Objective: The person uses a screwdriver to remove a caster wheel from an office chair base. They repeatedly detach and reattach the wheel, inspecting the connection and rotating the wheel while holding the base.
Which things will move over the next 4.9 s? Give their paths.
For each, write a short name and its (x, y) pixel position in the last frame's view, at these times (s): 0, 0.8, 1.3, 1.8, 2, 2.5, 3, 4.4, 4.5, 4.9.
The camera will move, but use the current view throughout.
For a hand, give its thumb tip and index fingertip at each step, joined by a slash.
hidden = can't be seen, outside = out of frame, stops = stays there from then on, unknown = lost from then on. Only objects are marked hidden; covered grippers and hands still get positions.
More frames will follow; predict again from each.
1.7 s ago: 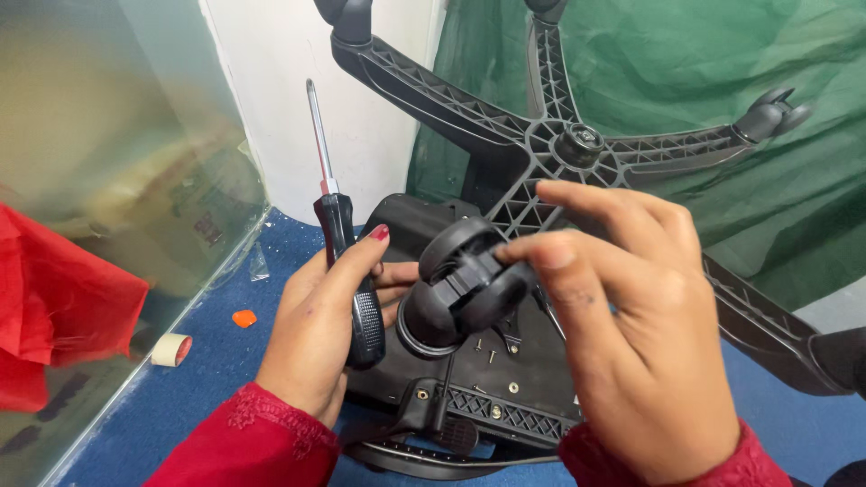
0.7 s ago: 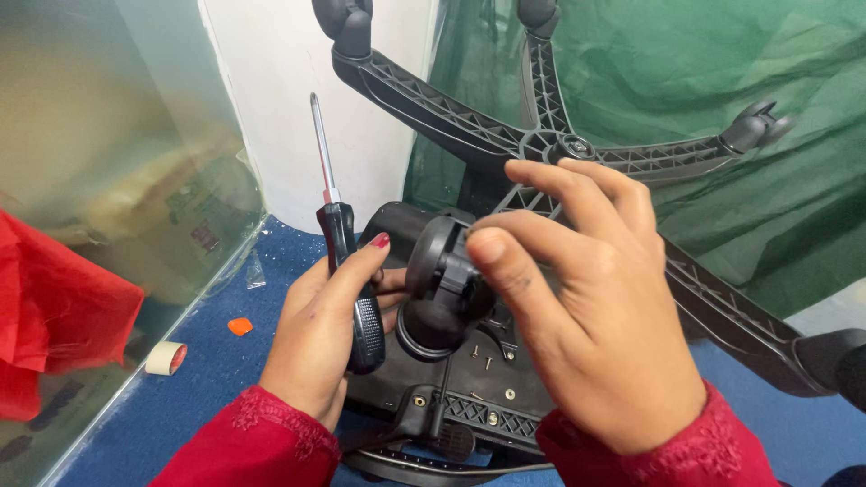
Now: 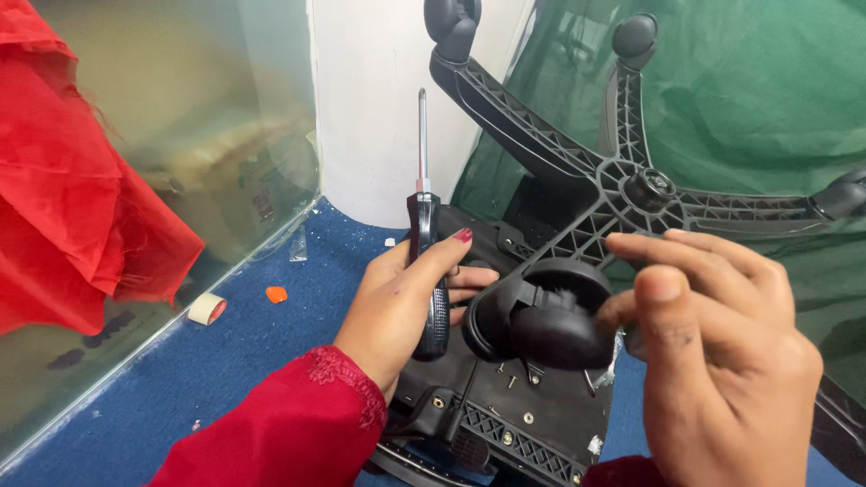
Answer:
black twin-wheel caster: (552, 317) (527, 337) (524, 300) (547, 312) (534, 310) (550, 313) (524, 315) (546, 307) (537, 307) (563, 322)
left hand: (459, 235)/(469, 247) (448, 245)/(467, 255) (445, 241)/(474, 248) (456, 247)/(476, 260) (446, 253)/(478, 254) (449, 246)/(464, 265) (447, 248)/(462, 259) (440, 252)/(464, 258) (437, 265)/(461, 262) (433, 247)/(446, 273)
right hand: (647, 267)/(605, 301) (533, 351)/(552, 355) (502, 288)/(511, 261) (620, 284)/(609, 286) (522, 280)/(528, 259) (627, 305)/(611, 294) (488, 393)/(495, 347) (527, 299)/(539, 269) (499, 330)/(516, 291) (639, 306)/(609, 305)

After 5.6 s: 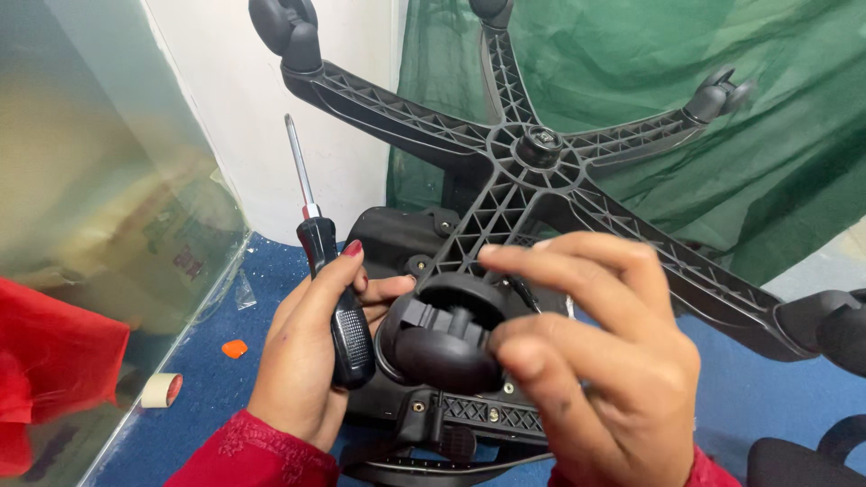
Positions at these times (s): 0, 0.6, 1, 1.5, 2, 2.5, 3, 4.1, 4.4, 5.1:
black-handled Phillips screwdriver: (319, 246) (315, 242) (318, 244) (322, 245) (328, 244) (319, 242) (291, 243) (353, 236) (350, 243) (350, 221)
black twin-wheel caster: (447, 331) (382, 331) (430, 298) (409, 338) (417, 303) (442, 315) (395, 319) (481, 313) (456, 302) (449, 302)
left hand: (342, 258)/(358, 281) (337, 251)/(358, 260) (342, 254)/(356, 283) (349, 251)/(365, 280) (347, 261)/(378, 258) (349, 256)/(377, 265) (319, 247)/(338, 263) (390, 259)/(415, 255) (388, 256)/(415, 253) (393, 263)/(397, 270)
right hand: (489, 341)/(490, 338) (347, 468)/(374, 379) (474, 273)/(468, 255) (390, 428)/(421, 381) (397, 265)/(405, 247) (499, 300)/(500, 296) (352, 387)/(365, 312) (521, 361)/(536, 305) (461, 300)/(486, 255) (498, 309)/(506, 258)

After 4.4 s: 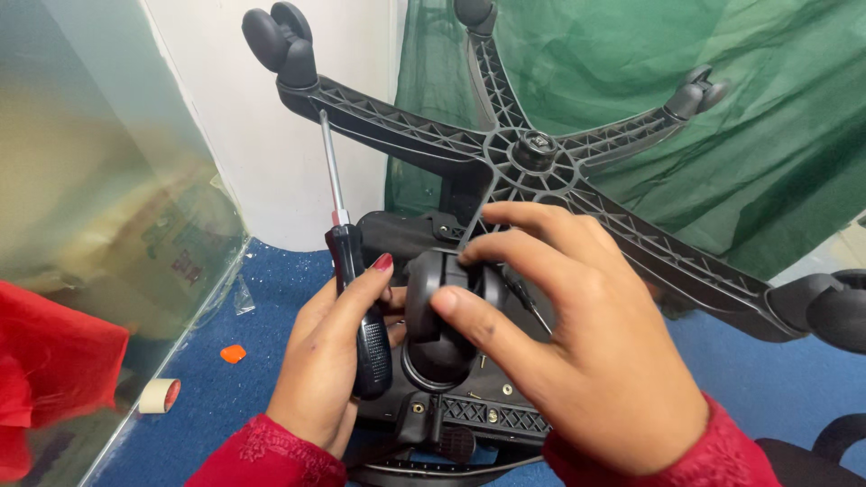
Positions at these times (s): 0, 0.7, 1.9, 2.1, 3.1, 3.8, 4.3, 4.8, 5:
black-handled Phillips screwdriver: (344, 250) (343, 228) (334, 238) (330, 238) (333, 242) (326, 244) (332, 241) (346, 235) (342, 228)
black twin-wheel caster: (449, 308) (442, 308) (421, 371) (472, 312) (452, 307) (464, 312) (459, 310) (454, 308) (419, 322)
left hand: (381, 263)/(409, 259) (387, 269)/(391, 276) (329, 256)/(371, 267) (327, 259)/(367, 268) (331, 262)/(371, 271) (329, 264)/(366, 274) (333, 259)/(368, 270) (343, 260)/(381, 270) (342, 251)/(379, 258)
right hand: (454, 306)/(478, 261) (490, 315)/(498, 263) (366, 423)/(374, 366) (452, 380)/(464, 378) (486, 331)/(512, 249) (482, 348)/(506, 318) (363, 406)/(390, 378) (513, 281)/(503, 251) (427, 293)/(407, 251)

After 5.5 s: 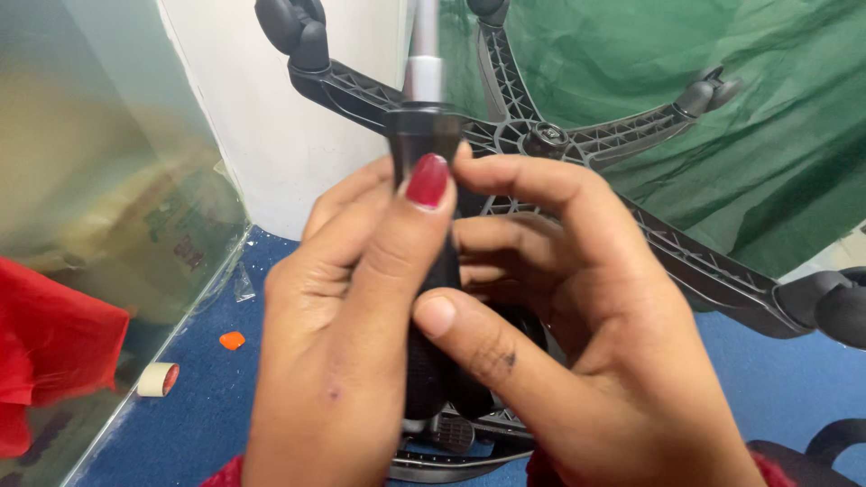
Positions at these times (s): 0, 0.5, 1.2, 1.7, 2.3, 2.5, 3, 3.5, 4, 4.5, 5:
black-handled Phillips screwdriver: (425, 142) (652, 223) (616, 297) (601, 283) (598, 290) (618, 294) (610, 289) (608, 292) (622, 287) (607, 285) (604, 285)
black twin-wheel caster: (494, 352) (497, 351) (475, 300) (454, 295) (481, 342) (496, 308) (457, 295) (443, 343) (487, 339) (469, 287) (432, 310)
left hand: (423, 193)/(470, 180) (527, 228)/(584, 310) (422, 279)/(397, 214) (428, 231)/(473, 230) (461, 376)/(429, 215) (555, 378)/(503, 201) (443, 266)/(425, 207) (446, 382)/(421, 225) (470, 311)/(493, 274) (481, 328)/(425, 198) (420, 276)/(436, 228)
right hand: (437, 327)/(461, 174) (617, 235)/(595, 262) (563, 340)/(564, 318) (543, 331)/(552, 303) (560, 318)/(534, 303) (578, 319)/(562, 310) (575, 310)/(553, 313) (573, 317)/(552, 323) (587, 305)/(573, 305) (558, 326)/(560, 308) (553, 316)/(534, 301)

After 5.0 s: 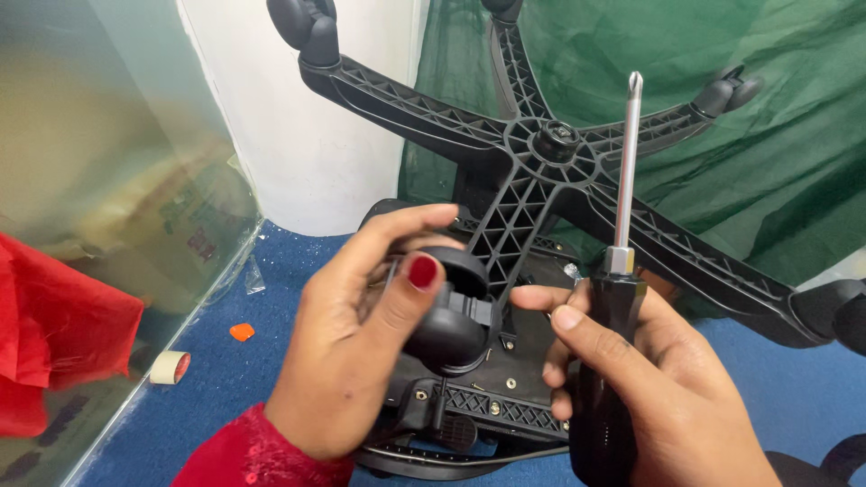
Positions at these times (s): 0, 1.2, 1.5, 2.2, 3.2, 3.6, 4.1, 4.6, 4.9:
black-handled Phillips screwdriver: (617, 287) (623, 291) (641, 283) (636, 290) (622, 296) (640, 300) (651, 301) (640, 305) (650, 310)
black twin-wheel caster: (444, 308) (456, 344) (499, 316) (437, 318) (451, 307) (514, 327) (484, 280) (497, 346) (496, 285)
left hand: (433, 274)/(449, 226) (412, 279)/(435, 266) (491, 356)/(467, 224) (383, 247)/(424, 238) (411, 246)/(433, 237) (541, 397)/(516, 222) (547, 317)/(513, 222) (470, 307)/(471, 307) (536, 322)/(480, 220)
right hand: (565, 317)/(545, 301) (579, 314)/(569, 309) (593, 308)/(592, 303) (590, 314)/(590, 307) (582, 324)/(564, 315) (595, 321)/(581, 312) (606, 321)/(592, 315) (585, 328)/(583, 325) (596, 333)/(590, 329)

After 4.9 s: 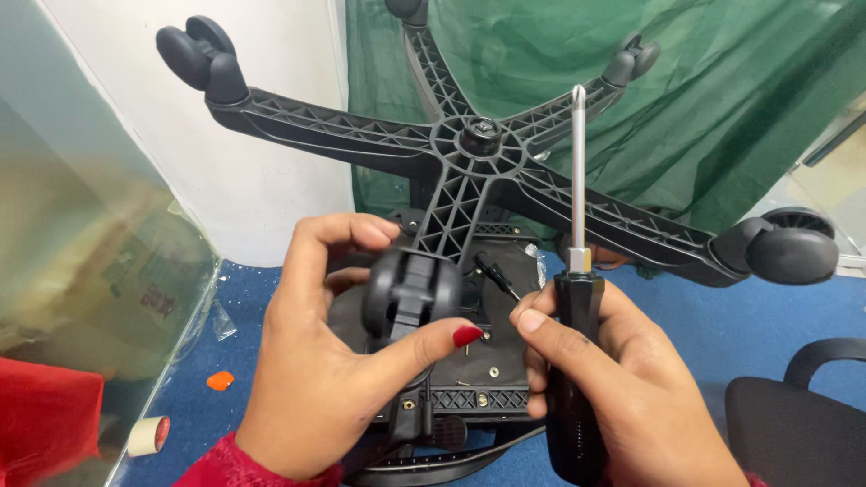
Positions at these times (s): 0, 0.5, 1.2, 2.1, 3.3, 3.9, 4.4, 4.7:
black-handled Phillips screwdriver: (579, 287) (566, 285) (565, 285) (563, 283) (553, 292) stops
black twin-wheel caster: (413, 300) (372, 326) (381, 296) (436, 330) (380, 318) (434, 336) (387, 295) (382, 338)
left hand: (457, 329)/(386, 239) (343, 275)/(369, 260) (453, 308)/(398, 227) (479, 387)/(412, 210) (314, 295)/(321, 277) (415, 373)/(380, 257) (464, 284)/(411, 234) (348, 303)/(361, 281)
right hand: (533, 321)/(531, 316) (522, 322)/(517, 316) (521, 328)/(517, 318) (520, 325)/(515, 307) (518, 331)/(510, 322) (511, 333)/(498, 309) stops

